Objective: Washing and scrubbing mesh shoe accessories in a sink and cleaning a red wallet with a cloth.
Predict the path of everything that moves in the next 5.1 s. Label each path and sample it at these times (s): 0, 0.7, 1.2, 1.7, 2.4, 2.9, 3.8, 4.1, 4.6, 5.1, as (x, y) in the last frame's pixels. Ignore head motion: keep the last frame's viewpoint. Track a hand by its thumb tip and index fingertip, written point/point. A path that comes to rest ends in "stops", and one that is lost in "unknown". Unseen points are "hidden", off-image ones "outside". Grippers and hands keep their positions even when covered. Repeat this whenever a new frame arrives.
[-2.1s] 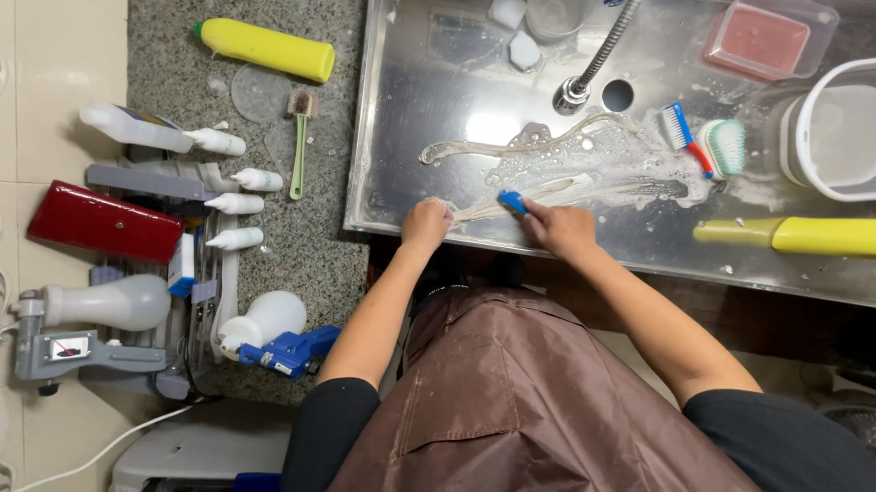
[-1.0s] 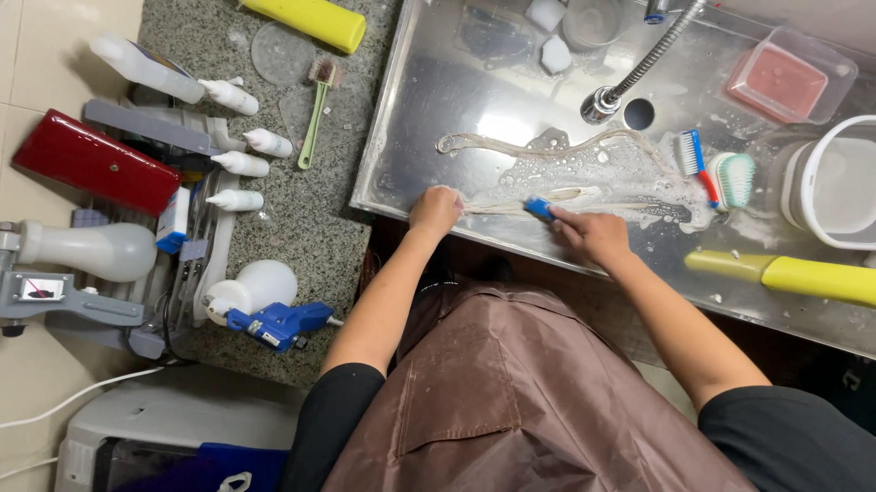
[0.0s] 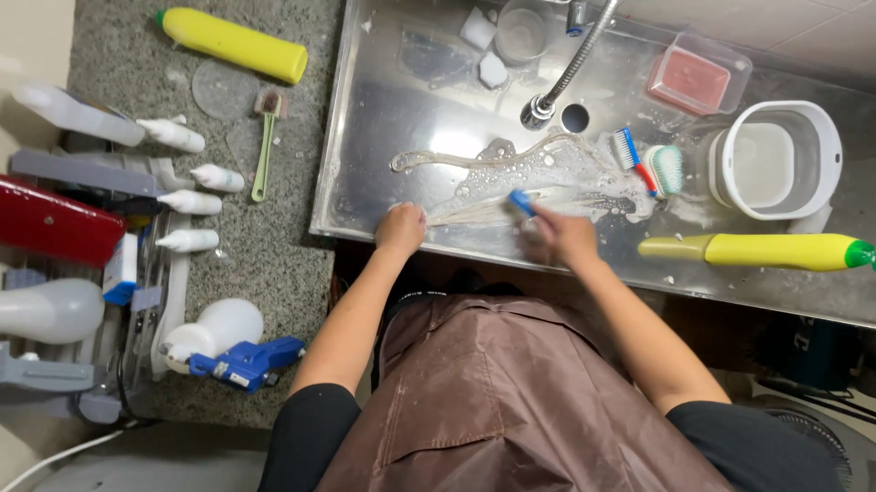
blue and red scrub brush with blue grip: (534, 215) (598, 225) (588, 200) (587, 179) (563, 210) (524, 219) (567, 210) (573, 213) (564, 202) (492, 224)
bunch of white shoelaces: (495, 208) (516, 210) (550, 192) (534, 187) (514, 207) (521, 201) stops
left hand: (421, 221)/(422, 223) (458, 229)/(453, 219) (550, 184)/(546, 194) (509, 173)/(505, 186) (469, 219)/(460, 206) (480, 255)/(468, 230) (458, 257)/(468, 232) stops
right hand: (536, 222)/(533, 207) (597, 230)/(602, 215) (566, 222)/(559, 217) (554, 206)/(561, 207) (547, 218)/(568, 219) (529, 221)/(530, 209) (563, 215)/(565, 208) (570, 214)/(574, 204) (560, 203)/(566, 191) (487, 233)/(482, 220)

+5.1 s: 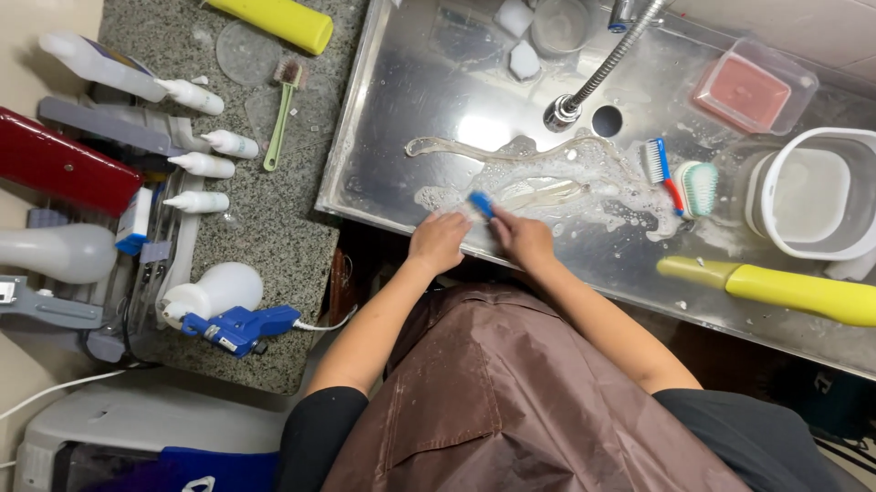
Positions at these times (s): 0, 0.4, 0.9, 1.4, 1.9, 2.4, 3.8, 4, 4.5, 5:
blue and red scrub brush with blue grip: (494, 219) (525, 198) (603, 194) (601, 189) (607, 201) (642, 211) stops
bunch of white shoelaces: (527, 197) (506, 198) (525, 192) (526, 194) (521, 206) (519, 201) (530, 177) (534, 197) (538, 186) (530, 185)
left hand: (460, 251)/(471, 223) (458, 251)/(469, 223) (456, 247)/(470, 221) (456, 247)/(468, 226) (460, 256)/(461, 228) (487, 216)/(482, 207) (533, 183)/(532, 189) (532, 180)/(536, 186) (545, 189)/(550, 164) (533, 178)/(537, 168)
right hand: (489, 227)/(487, 213) (518, 203)/(518, 191) (599, 194)/(605, 183) (596, 187)/(602, 177) (604, 204)/(610, 192) (535, 215)/(538, 188) (552, 181)/(535, 166) (566, 179)/(528, 166) (550, 179)/(526, 178) (548, 182)/(523, 177)

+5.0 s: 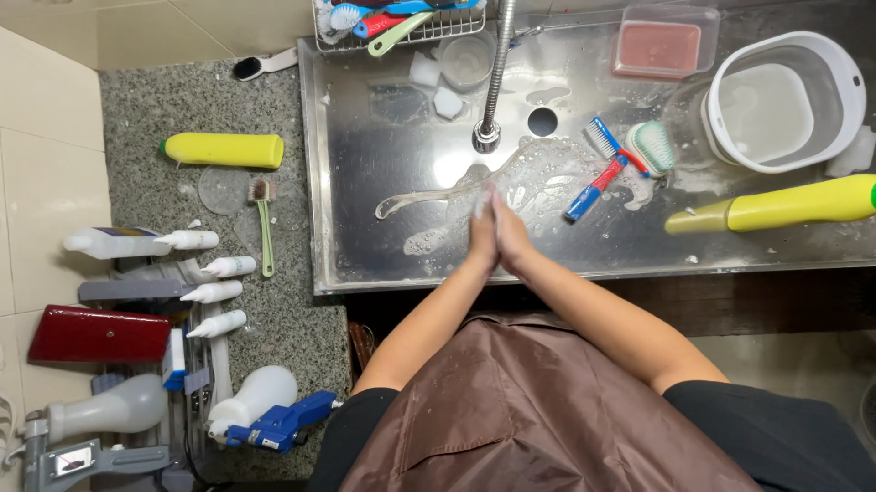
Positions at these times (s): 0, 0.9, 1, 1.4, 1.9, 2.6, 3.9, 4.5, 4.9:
bunch of white shoelaces: (487, 201) (474, 205) (474, 206) (480, 223) (491, 222) (488, 223) (490, 186) (487, 164) (496, 164)
left hand: (486, 195)/(490, 184) (464, 192)/(482, 173) (465, 197)/(481, 178) (475, 189)/(470, 206) (479, 200)/(488, 199) (466, 197)/(474, 206) (484, 170)/(490, 175) (488, 143)/(489, 137) (489, 129)/(491, 125)
right hand: (498, 193)/(480, 196) (475, 216)/(478, 202) (476, 215)/(477, 204) (480, 216)/(473, 215) (496, 197)/(489, 204) (492, 214)/(483, 213) (487, 154)/(487, 165) (517, 28)/(512, 13) (513, 57)/(510, 52)

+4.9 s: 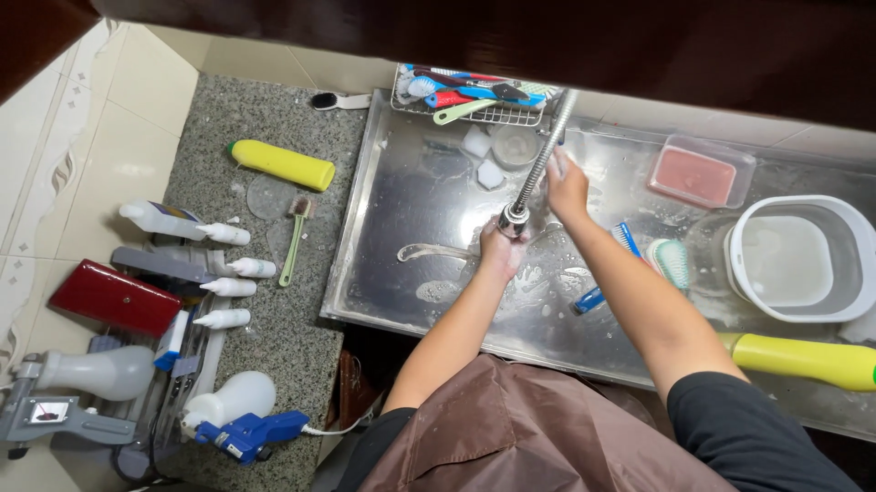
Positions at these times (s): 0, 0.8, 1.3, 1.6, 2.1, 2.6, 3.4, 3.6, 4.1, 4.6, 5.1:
bunch of white shoelaces: (512, 246) (502, 255) (496, 259) (512, 253) (512, 253) (497, 268) (492, 264) (502, 249) (501, 251) (503, 259) (491, 265)
left hand: (513, 214)/(515, 211) (490, 238)/(500, 247) (495, 238)/(499, 239) (519, 232)/(517, 227) (507, 223)/(517, 223) (478, 245)/(490, 243) (479, 235)/(487, 238) (493, 230)/(505, 223) (500, 230)/(508, 231) (495, 232)/(520, 233) (485, 250)/(496, 224)
right hand: (548, 160)/(547, 155) (511, 237)/(506, 230) (502, 228)/(483, 228) (524, 236)/(512, 230) (534, 234)/(516, 231) (517, 249)/(510, 248) (506, 225)/(499, 224) (502, 224)/(499, 224) (509, 230)/(503, 238) (538, 238)/(518, 240) (510, 249)/(507, 243)

